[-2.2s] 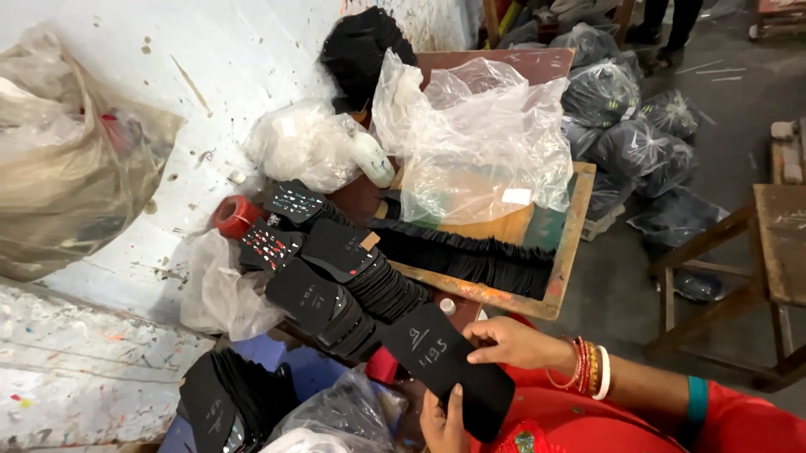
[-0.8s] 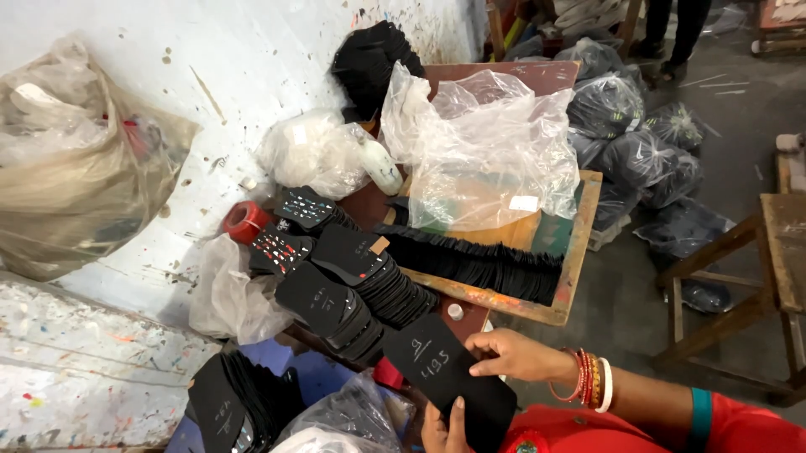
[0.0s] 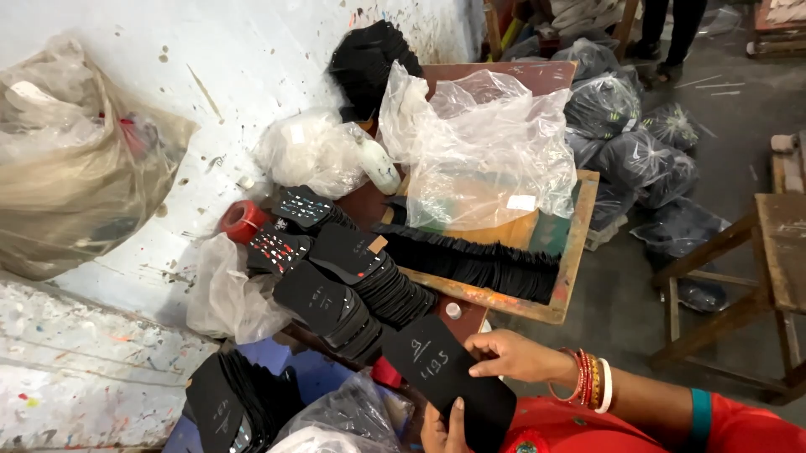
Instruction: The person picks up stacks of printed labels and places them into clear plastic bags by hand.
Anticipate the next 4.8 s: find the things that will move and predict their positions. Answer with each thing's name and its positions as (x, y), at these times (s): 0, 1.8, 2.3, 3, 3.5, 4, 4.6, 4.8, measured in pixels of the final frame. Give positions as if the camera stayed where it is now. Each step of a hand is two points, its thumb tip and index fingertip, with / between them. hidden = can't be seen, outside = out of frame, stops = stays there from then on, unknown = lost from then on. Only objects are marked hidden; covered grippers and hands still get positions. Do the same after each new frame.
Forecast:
black insole-shaped label marked 9/495: (448, 380) (517, 206) (488, 231) outside outside outside hidden hidden
stack of black labels with red and white print: (277, 250) (277, 250) (277, 250) (277, 250) (277, 250) (277, 250) (314, 254) (313, 253)
clear plastic bag: (340, 422) hidden hidden outside outside outside outside outside
right hand: (472, 373)/(465, 364) (532, 214)/(534, 208) (506, 233)/(505, 227) outside outside (310, 234)/(320, 229) (308, 253)/(316, 245) (315, 253)/(315, 238)

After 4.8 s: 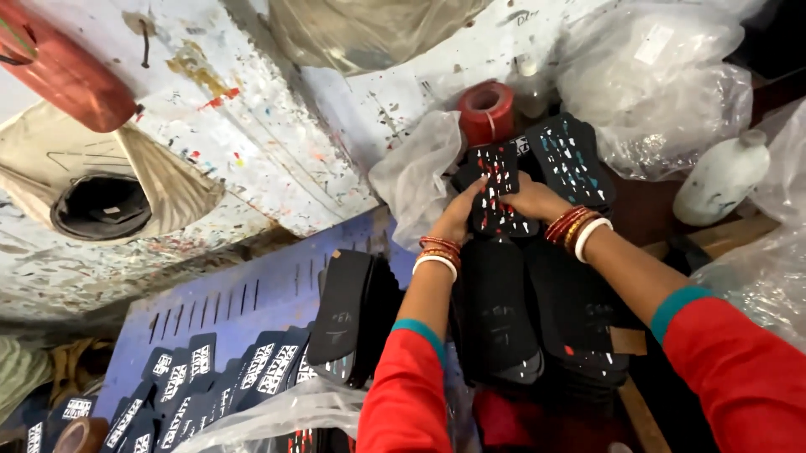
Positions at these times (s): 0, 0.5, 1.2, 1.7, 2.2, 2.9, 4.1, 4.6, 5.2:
stack of black labels with red and white print: (497, 189) (486, 132) outside outside outside stops
thick stack of black labels with red and white print: hidden (491, 217) (491, 217) (491, 217) (491, 217) (491, 217) (505, 215) stops
clear plastic bag: (283, 424) (283, 424) outside (341, 440) hidden hidden hidden hidden hidden
left hand: (483, 178)/(496, 184) (474, 142)/(473, 136) outside outside unknown
right hand: (500, 195)/(513, 175) (505, 158)/(517, 111) outside outside/(340, 396) (518, 179)/(526, 177) (545, 190)/(560, 154) stops

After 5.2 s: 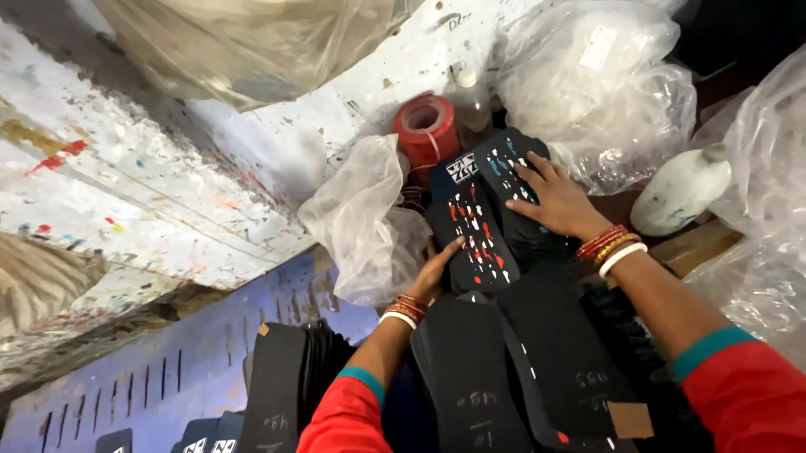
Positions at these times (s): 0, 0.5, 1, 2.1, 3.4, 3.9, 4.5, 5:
thick stack of black labels with red and white print: (474, 239) (468, 234) (455, 235) outside outside outside outside outside
left hand: (462, 241)/(472, 244) (456, 236)/(442, 220) (443, 243)/(436, 222) outside outside outside unknown
right hand: (510, 207)/(518, 165) (510, 205)/(519, 163) (461, 237)/(489, 187) outside outside outside outside outside

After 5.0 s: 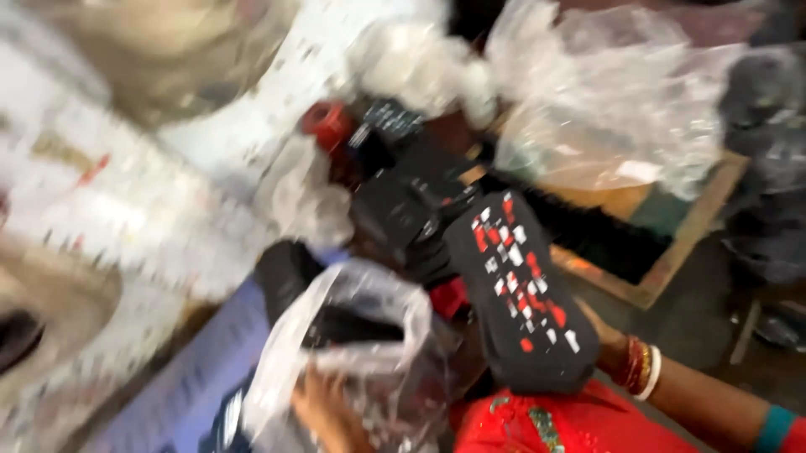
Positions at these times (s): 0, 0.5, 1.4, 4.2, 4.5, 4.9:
thick stack of black labels with red and white print: (519, 289) (469, 299) (375, 384) (391, 406) (391, 406) hidden
clear plastic bag: (346, 359) (341, 395) outside (388, 341) (381, 383) (382, 420)
left hand: (311, 374)/(301, 371) outside/(344, 445) outside unknown
right hand: (514, 305)/(486, 315) (462, 304)/(433, 317) (417, 354)/(398, 360) (392, 259)/(382, 263) (441, 243)/(432, 259) (372, 416)/(373, 405)

